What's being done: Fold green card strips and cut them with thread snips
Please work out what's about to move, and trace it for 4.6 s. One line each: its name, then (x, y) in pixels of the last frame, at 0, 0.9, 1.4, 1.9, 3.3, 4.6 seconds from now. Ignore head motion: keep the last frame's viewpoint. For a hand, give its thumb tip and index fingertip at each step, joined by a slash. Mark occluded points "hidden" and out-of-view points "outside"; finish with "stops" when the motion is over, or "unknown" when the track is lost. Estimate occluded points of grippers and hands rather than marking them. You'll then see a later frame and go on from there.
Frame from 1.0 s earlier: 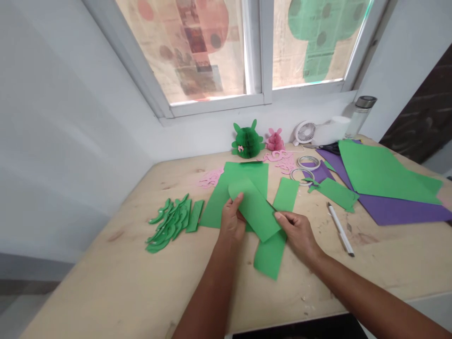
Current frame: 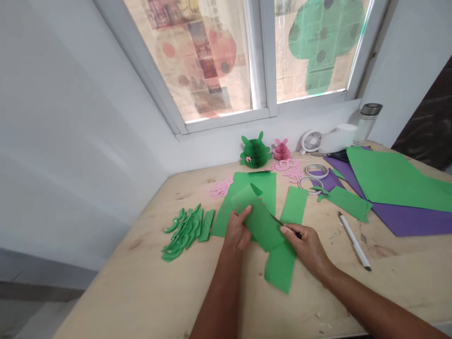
left hand: (253, 206)/(249, 196) (258, 208)/(254, 197) (264, 209)/(258, 198) stops

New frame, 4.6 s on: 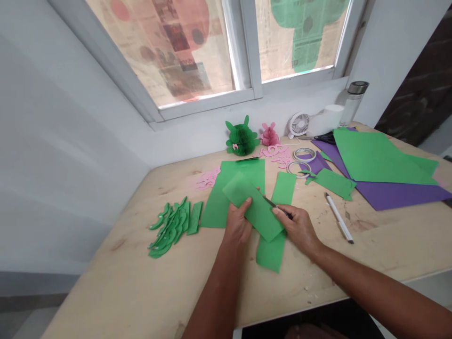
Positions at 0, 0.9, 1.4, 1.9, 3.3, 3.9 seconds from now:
long green card strip: (254, 206) (258, 207) (258, 207) (258, 211) (260, 208) (264, 214)
left hand: (255, 198)/(249, 186) (260, 199)/(255, 189) (260, 199)/(256, 189) (256, 198)/(252, 191) (261, 200)/(257, 192) (259, 198)/(255, 192)
right hand: (273, 211)/(272, 218) (274, 210)/(271, 214) stops

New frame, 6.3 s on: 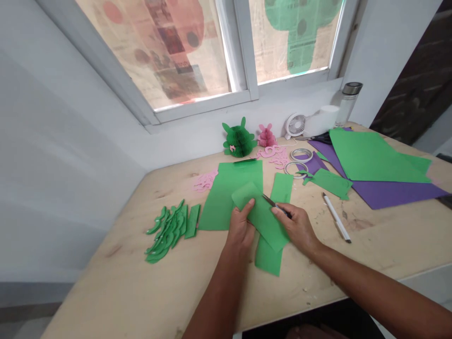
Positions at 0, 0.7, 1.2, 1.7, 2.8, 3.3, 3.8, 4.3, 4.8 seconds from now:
long green card strip: (262, 215) (263, 214) (262, 214) (268, 218) (257, 227) (252, 232) (254, 260) stops
thread snips: (277, 205) (277, 205) (278, 204) (281, 202) (279, 208) (280, 215) (284, 205) (269, 224) (271, 225)
left hand: (256, 200)/(253, 194) (257, 200)/(254, 194) (256, 199)/(252, 195) (261, 202)/(257, 196) (216, 195)/(215, 195) (208, 199)/(205, 204) (196, 246)/(183, 240) (233, 260)/(224, 239) (226, 258)/(220, 236)
right hand: (273, 210)/(269, 209) (273, 209)/(270, 213) (274, 207)/(270, 210) (273, 207)/(277, 214) (274, 217)/(284, 220) (275, 223)/(289, 223) (276, 209)/(288, 217) (265, 229)/(278, 234) (266, 230)/(277, 235)

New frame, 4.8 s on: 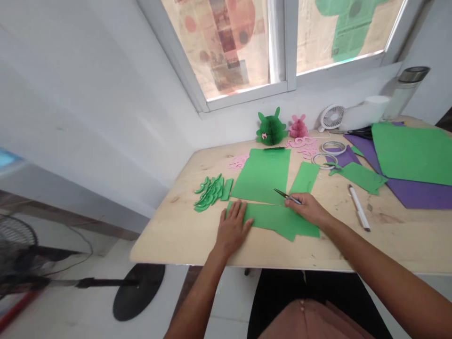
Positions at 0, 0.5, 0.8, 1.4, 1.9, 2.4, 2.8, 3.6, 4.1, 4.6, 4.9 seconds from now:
long green card strip: (273, 218) (280, 234) (280, 234) (280, 234) (280, 234) (280, 234) (280, 234) (280, 234) hidden hidden hidden
long green card strip: (301, 187) (301, 187) (301, 187) (314, 193) (321, 188) (302, 180) (277, 215) (246, 242) (244, 247) (244, 245) (244, 243)
thread snips: (289, 198) (309, 178) (317, 174) (321, 172) (323, 172) (331, 171) (319, 179) (321, 185) stops
left hand: (248, 221)/(245, 204) (236, 225)/(228, 212) (241, 221)/(237, 212) (295, 206)/(286, 198) (291, 195)/(293, 183) (268, 184)/(274, 183) (255, 214)/(259, 212) (239, 228)/(249, 220) (235, 262)/(237, 245) (236, 256)/(237, 239) (236, 256)/(235, 236)
right hand: (284, 203)/(293, 210) (301, 180)/(298, 189) (309, 175)/(306, 183) (314, 174)/(310, 183) (316, 174)/(310, 183) (325, 174)/(318, 177) (319, 183)/(319, 169) (297, 222)/(295, 222) (302, 231)/(297, 226) stops

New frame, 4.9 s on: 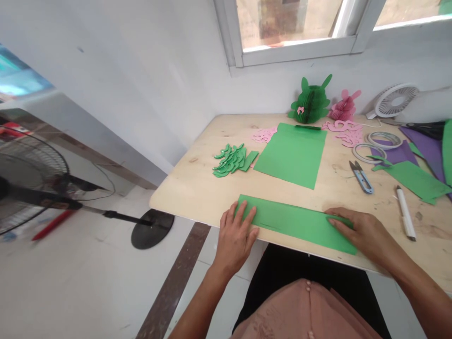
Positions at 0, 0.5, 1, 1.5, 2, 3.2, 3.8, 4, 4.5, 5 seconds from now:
right hand: (331, 220)/(324, 216) (331, 219)/(324, 216) (330, 219)/(323, 216) (337, 218)/(330, 214) (341, 219)/(335, 214) (334, 248)/(335, 224) (337, 246)/(334, 227) (337, 246)/(334, 228) (339, 246)/(335, 229) (340, 248)/(337, 231)

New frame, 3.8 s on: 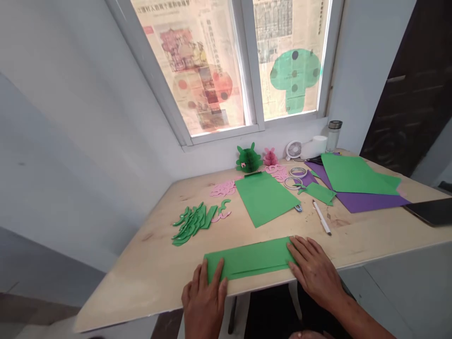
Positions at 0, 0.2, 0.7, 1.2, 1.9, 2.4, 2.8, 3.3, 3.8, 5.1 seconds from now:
long green card strip: (251, 257) (251, 259) (253, 259) (255, 257) (255, 261) (253, 264) (250, 272) (227, 237) (209, 218) (207, 210)
left hand: (218, 282)/(221, 262) (218, 282)/(222, 262) (218, 282)/(222, 261) (222, 283)/(224, 262) (237, 289)/(235, 260) (237, 300)/(239, 263) (218, 295)/(233, 277) (192, 241)/(205, 235) (180, 216)/(193, 214) (249, 206)/(254, 208)
right hand: (292, 262)/(285, 246) (292, 262)/(286, 247) (293, 262)/(286, 247) (295, 263)/(289, 248) (297, 271)/(288, 250) (296, 280)/(280, 258) (291, 278)/(271, 252) (288, 263)/(272, 241) (280, 227)/(271, 217) (279, 225)/(270, 213)

